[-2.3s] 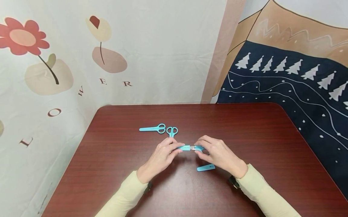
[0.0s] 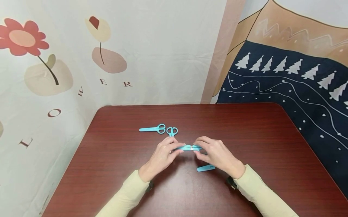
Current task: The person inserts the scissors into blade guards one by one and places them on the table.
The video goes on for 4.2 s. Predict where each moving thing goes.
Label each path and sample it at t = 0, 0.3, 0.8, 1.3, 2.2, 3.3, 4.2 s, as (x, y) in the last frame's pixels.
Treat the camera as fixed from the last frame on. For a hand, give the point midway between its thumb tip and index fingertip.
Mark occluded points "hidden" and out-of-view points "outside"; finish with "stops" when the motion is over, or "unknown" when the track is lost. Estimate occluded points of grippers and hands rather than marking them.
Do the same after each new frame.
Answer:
light blue scissors: (195, 148) (194, 148) (193, 148) (193, 148) (192, 151) (170, 148) (155, 142)
light blue blade guard: (184, 148) (183, 147) (183, 148) (182, 148) (182, 151) (159, 148) (146, 142)
left hand: (180, 150) (180, 150) (180, 150) (180, 150) (179, 152) (155, 150) (141, 143)
right hand: (190, 150) (189, 150) (188, 150) (188, 151) (186, 153) (198, 144) (204, 144)

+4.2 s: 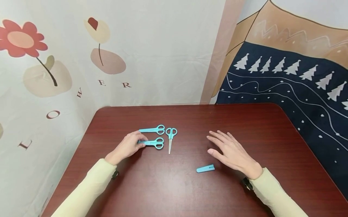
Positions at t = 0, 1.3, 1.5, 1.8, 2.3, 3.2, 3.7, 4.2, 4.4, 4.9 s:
light blue scissors: (171, 139) (171, 139) (171, 139) (171, 139) (170, 140) (191, 138) (192, 140) (201, 141) (206, 140) (221, 138)
left hand: (141, 144) (144, 143) (143, 143) (143, 146) (144, 148) (153, 148) (164, 150) (179, 154) (187, 158) (202, 168)
right hand: (204, 145) (191, 142) (184, 142) (175, 143) (166, 143) (188, 142) (188, 143) (198, 143) (202, 141) (217, 140)

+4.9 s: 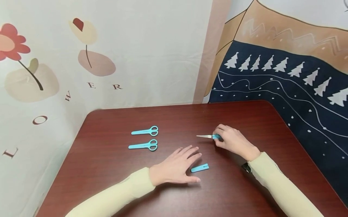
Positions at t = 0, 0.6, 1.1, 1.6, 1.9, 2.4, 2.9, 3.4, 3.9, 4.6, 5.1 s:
light blue scissors: (214, 137) (223, 137) (225, 137) (226, 139) (226, 139) (223, 139) (216, 140) (208, 142) (203, 144) (200, 147) (198, 147)
light blue blade guard: (200, 168) (200, 168) (201, 168) (200, 167) (199, 157) (195, 154) (184, 148) (176, 147) (171, 146) stops
left hand: (196, 167) (199, 169) (197, 169) (194, 168) (193, 158) (190, 156) (180, 150) (171, 150) (166, 149) stops
right hand: (211, 139) (219, 140) (221, 140) (222, 140) (222, 140) (219, 141) (213, 143) (204, 145) (200, 147) (196, 149) (194, 149)

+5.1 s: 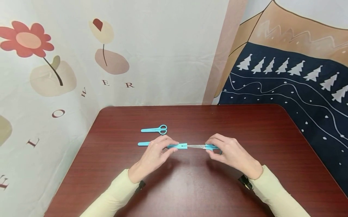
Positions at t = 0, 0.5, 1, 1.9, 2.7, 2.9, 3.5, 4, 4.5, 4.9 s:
light blue scissors: (207, 147) (206, 147) (204, 147) (200, 148) (199, 147) (199, 148) (198, 149) stops
right hand: (203, 149) (201, 149) (199, 149) (195, 150) (193, 150) stops

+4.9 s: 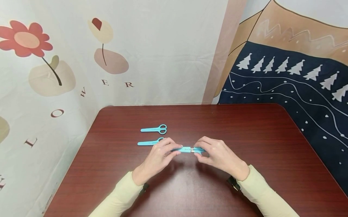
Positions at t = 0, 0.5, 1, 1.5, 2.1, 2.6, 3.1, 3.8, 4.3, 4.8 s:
light blue scissors: (196, 150) (195, 150) (195, 151) (194, 151) (194, 152) (193, 152) (191, 154) (189, 156) (184, 155) (173, 156)
light blue blade guard: (183, 149) (183, 149) (183, 150) (183, 150) (184, 151) (183, 151) (181, 154) (179, 155) (173, 154) (163, 156)
left hand: (177, 152) (177, 152) (177, 152) (177, 152) (178, 153) (178, 154) (178, 156) (177, 157) (169, 157) (159, 159)
right hand: (191, 152) (191, 152) (190, 153) (188, 153) (188, 154) (188, 154) (187, 156) (184, 157) (188, 148) (198, 144)

